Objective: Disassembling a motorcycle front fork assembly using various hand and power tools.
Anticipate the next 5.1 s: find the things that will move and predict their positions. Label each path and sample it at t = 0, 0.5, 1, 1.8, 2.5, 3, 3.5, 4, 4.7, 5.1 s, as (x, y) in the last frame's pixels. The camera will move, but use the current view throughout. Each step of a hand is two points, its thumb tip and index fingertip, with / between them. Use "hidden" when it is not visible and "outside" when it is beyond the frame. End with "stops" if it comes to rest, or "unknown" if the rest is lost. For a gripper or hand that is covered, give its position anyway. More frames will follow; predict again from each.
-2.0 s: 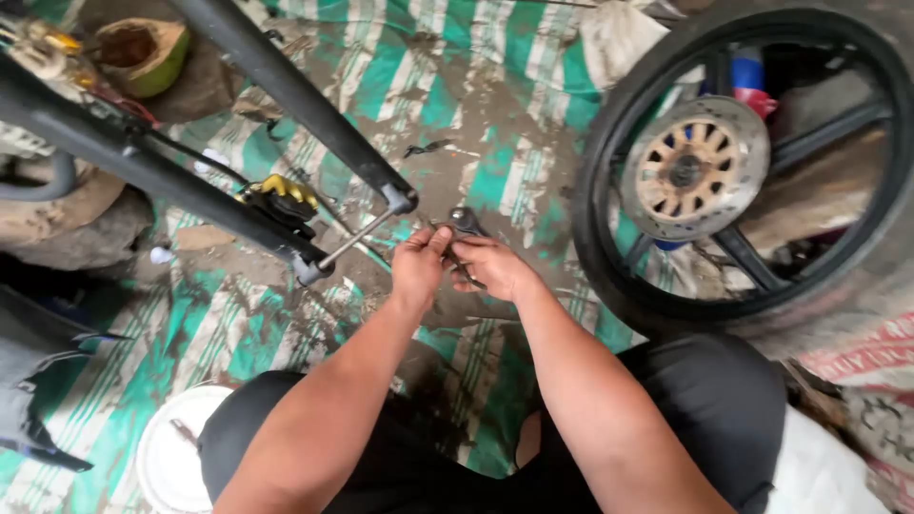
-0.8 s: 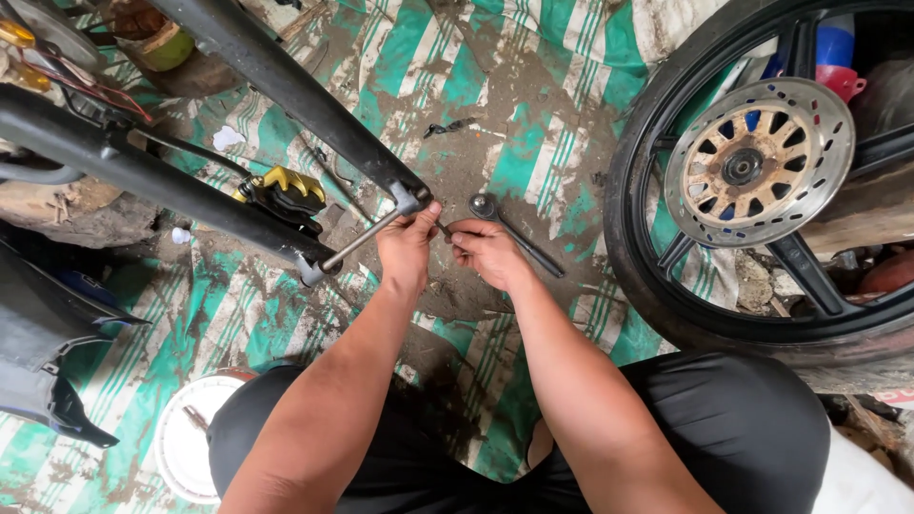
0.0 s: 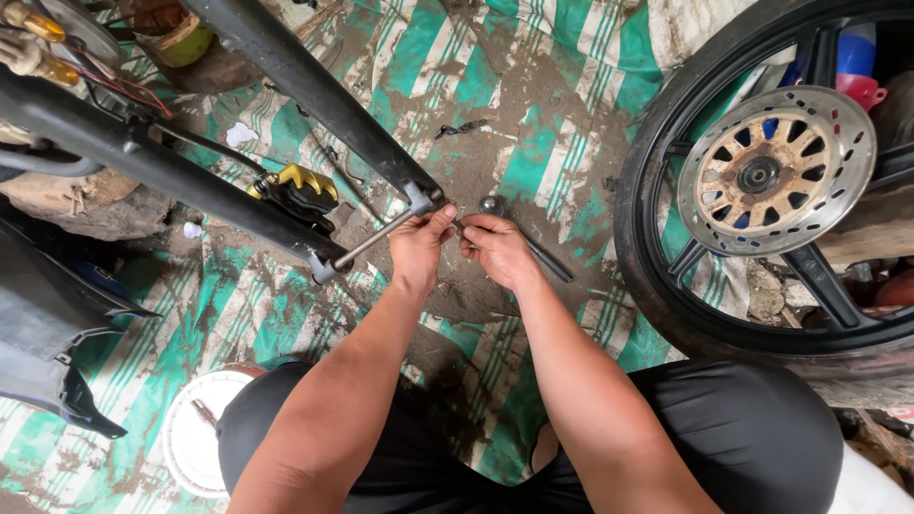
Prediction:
left hand: (453, 208)/(443, 205) (454, 208)/(444, 208) (455, 206)/(446, 206) (450, 203)/(443, 201) (450, 204)/(442, 205) (451, 209)/(442, 212) (463, 214)/(457, 221) (462, 209)/(461, 223) (462, 215)/(461, 222) (468, 212)/(464, 214)
right hand: (464, 229)/(463, 219) (467, 228)/(472, 206) (466, 227)/(468, 216) (465, 228)/(466, 225) (464, 227)/(467, 228) (463, 228)/(464, 227) (474, 220)/(464, 222) (527, 264)/(529, 257) (540, 252)/(541, 252) (513, 257)/(528, 258)

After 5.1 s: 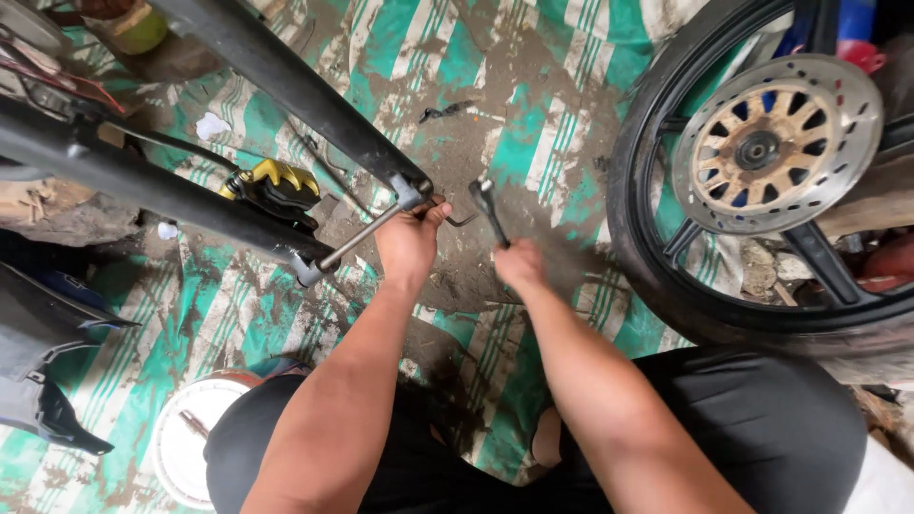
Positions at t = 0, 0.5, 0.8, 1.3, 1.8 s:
ratchet wrench: (497, 228) (480, 259) (487, 271) (490, 276) (486, 279)
right hand: (498, 248)/(513, 249) (479, 258)/(477, 269) (487, 271)/(479, 275) (489, 276)/(481, 280) (485, 280)/(475, 282)

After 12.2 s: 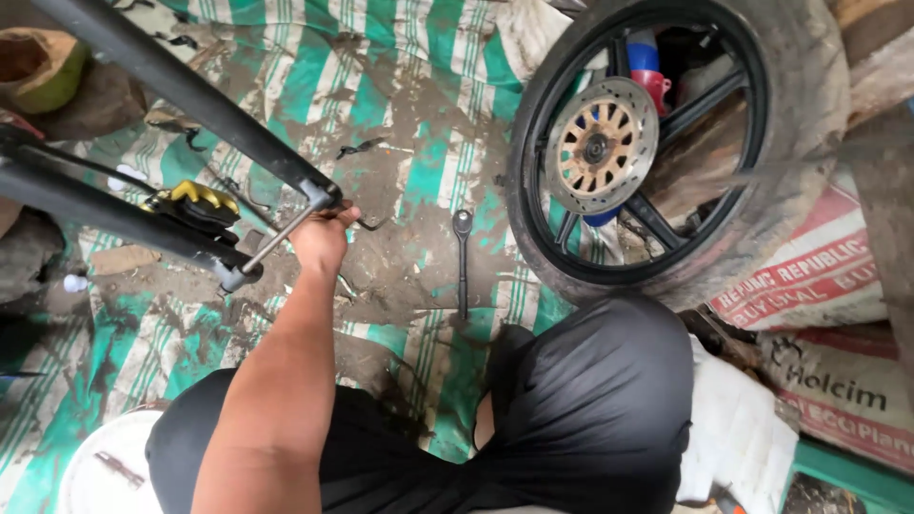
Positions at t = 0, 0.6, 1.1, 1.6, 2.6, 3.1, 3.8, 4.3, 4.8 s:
long T-handle socket wrench: (814, 160) (462, 164) (468, 172) (457, 167) (449, 168) (450, 176) stops
right hand: (827, 22)/(831, 28) (488, 136)/(494, 124) (501, 141)/(506, 135) (489, 132)/(495, 124) (476, 137)/(484, 130) (482, 147)/(493, 141) stops

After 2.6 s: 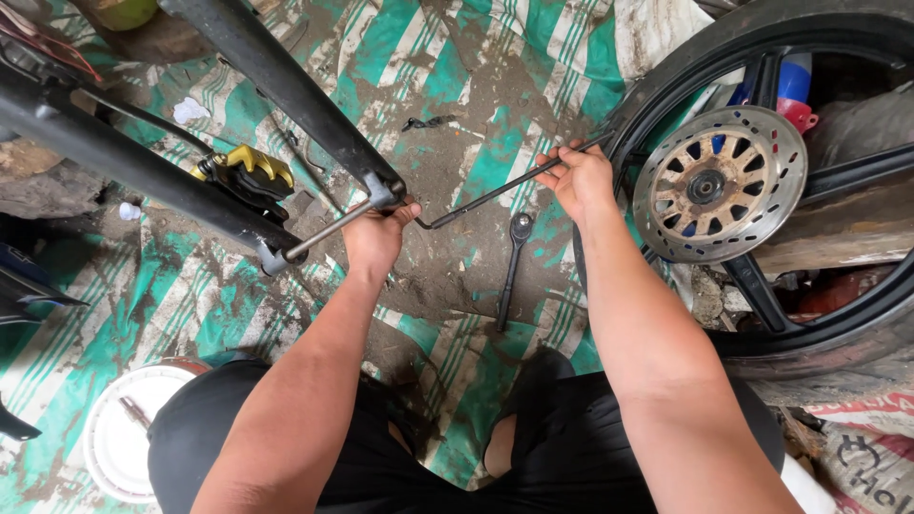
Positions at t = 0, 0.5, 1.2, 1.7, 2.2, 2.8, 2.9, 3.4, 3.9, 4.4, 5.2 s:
L-shaped hex key: (418, 221) (415, 220) (415, 223) (415, 223) (414, 221) (408, 205) (408, 205) (406, 209) (412, 210) (409, 210) (411, 220)
long T-handle socket wrench: (526, 177) (525, 186) (530, 189) (530, 190) (531, 191) (536, 184) (535, 182) (532, 188) (540, 189) (528, 176) (533, 187)
left hand: (421, 211)/(412, 205) (418, 210)/(410, 202) (415, 212)/(407, 203) (415, 211)/(407, 202) (414, 209)/(405, 203) (433, 218)/(428, 220) (430, 218)/(433, 220) (435, 215)/(440, 222) (435, 218)/(443, 224) (414, 222)/(431, 210) (398, 200)/(412, 217)
right hand: (564, 147)/(575, 141) (568, 160)/(583, 156) (566, 167)/(584, 161) (567, 164)/(582, 161) (571, 167)/(587, 164) (577, 156)/(588, 155) (578, 154)/(588, 153) (570, 159)/(581, 158) (613, 145)/(655, 151) (624, 106)/(617, 116) (625, 108)/(622, 127)

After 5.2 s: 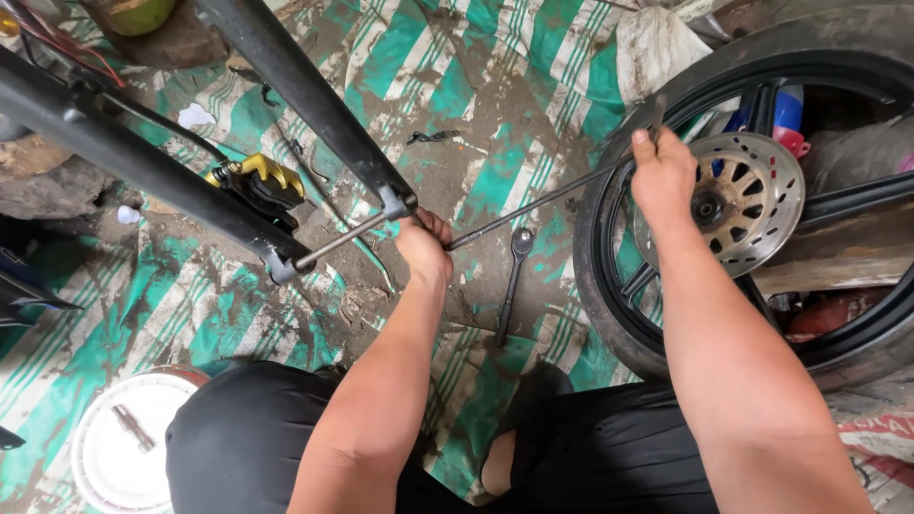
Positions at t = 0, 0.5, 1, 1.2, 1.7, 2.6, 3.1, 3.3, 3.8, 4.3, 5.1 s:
long T-handle socket wrench: (544, 201) (545, 217) (549, 223) (550, 222) (555, 227) (561, 238) (561, 244) (562, 248) (563, 254) (563, 260) (563, 267)
left hand: (411, 206)/(424, 223) (420, 210)/(425, 222) (417, 206)/(426, 214) (418, 206)/(425, 214) (422, 205)/(426, 212) (429, 205)/(431, 211) stops
right hand: (639, 131)/(634, 149) (642, 158)/(631, 181) (649, 164)/(628, 193) (654, 170)/(634, 199) (660, 186)/(640, 209) (669, 204)/(648, 224) (670, 217)/(651, 237) (668, 223)/(648, 241) (669, 233)/(650, 249) (673, 242)/(654, 256) (672, 255)/(655, 269)

